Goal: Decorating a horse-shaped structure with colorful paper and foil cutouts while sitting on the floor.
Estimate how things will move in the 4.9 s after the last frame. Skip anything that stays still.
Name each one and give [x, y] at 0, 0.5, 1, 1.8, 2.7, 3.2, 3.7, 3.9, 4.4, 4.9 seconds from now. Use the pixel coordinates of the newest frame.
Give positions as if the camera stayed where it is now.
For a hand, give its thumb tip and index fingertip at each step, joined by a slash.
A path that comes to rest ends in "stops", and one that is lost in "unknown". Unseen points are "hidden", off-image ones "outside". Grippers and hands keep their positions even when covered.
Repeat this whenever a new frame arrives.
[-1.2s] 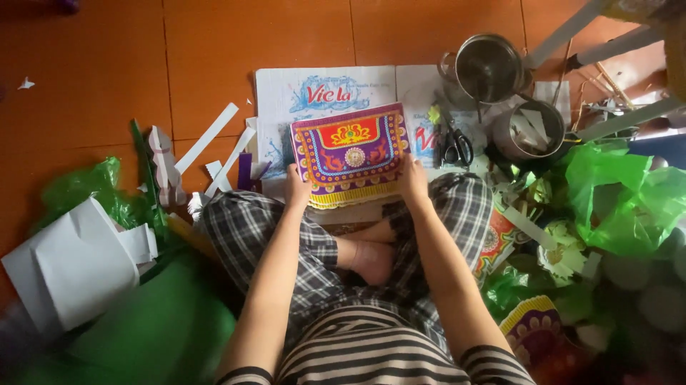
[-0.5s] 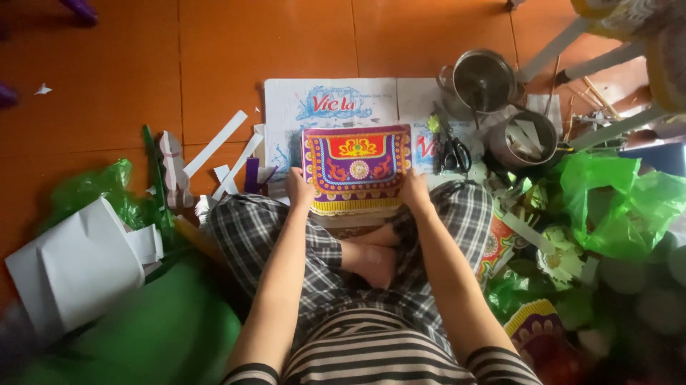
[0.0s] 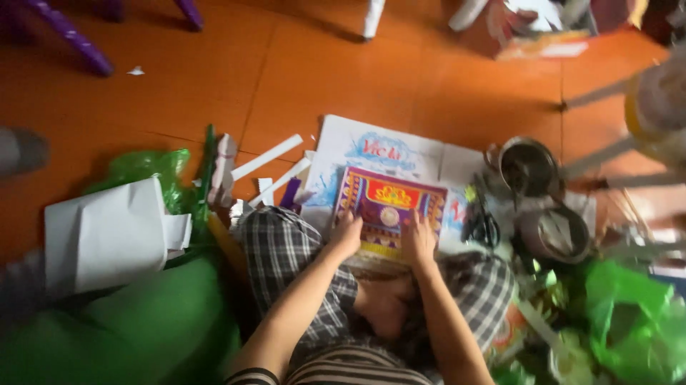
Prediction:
purple paper horse: [190, 13] [190, 13] [190, 13] outside outside [415, 63] [407, 96] [396, 101] [395, 101] [398, 95]
left hand: [355, 231]/[359, 222] [358, 240]/[359, 240] [220, 63]/[216, 54] outside outside [337, 95]/[333, 116] [344, 147]/[350, 140] [337, 151]/[353, 137] [337, 113]/[330, 107] [354, 117]/[346, 103]
right hand: [401, 226]/[413, 212] [359, 191]/[361, 186] [341, 177]/[341, 174] [336, 186]/[334, 180] [386, 262]/[382, 252] [440, 228]/[471, 206] [437, 201]/[454, 195] [436, 202]/[452, 196] [435, 203]/[450, 197] [434, 206]/[455, 193]

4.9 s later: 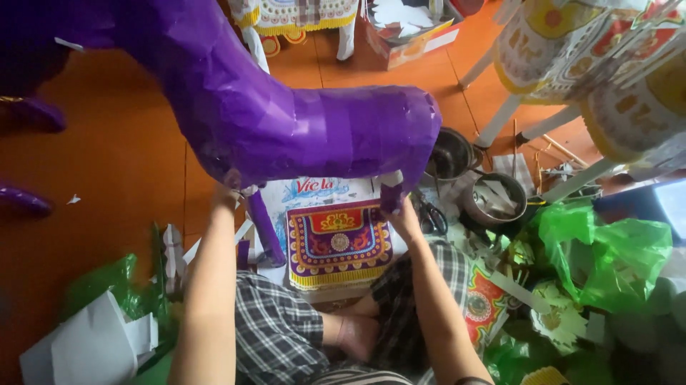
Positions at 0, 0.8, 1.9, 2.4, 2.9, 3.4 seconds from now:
purple paper horse: [300, 128] [312, 128] [338, 115] [327, 115] [319, 119] [329, 121]
long glue brush stick: hidden [448, 169] [361, 135] [203, 58] [214, 91] [348, 201]
left hand: [268, 162]/[258, 152] [236, 265]/[232, 258] [300, 250]/[287, 237] [297, 249]/[284, 237] [297, 251]/[283, 239] [294, 252]/[280, 245]
right hand: [374, 213]/[389, 193] [448, 188]/[452, 191] [374, 175]/[369, 149] [276, 155]/[253, 131] [284, 160]/[266, 144] [348, 239]/[344, 229]

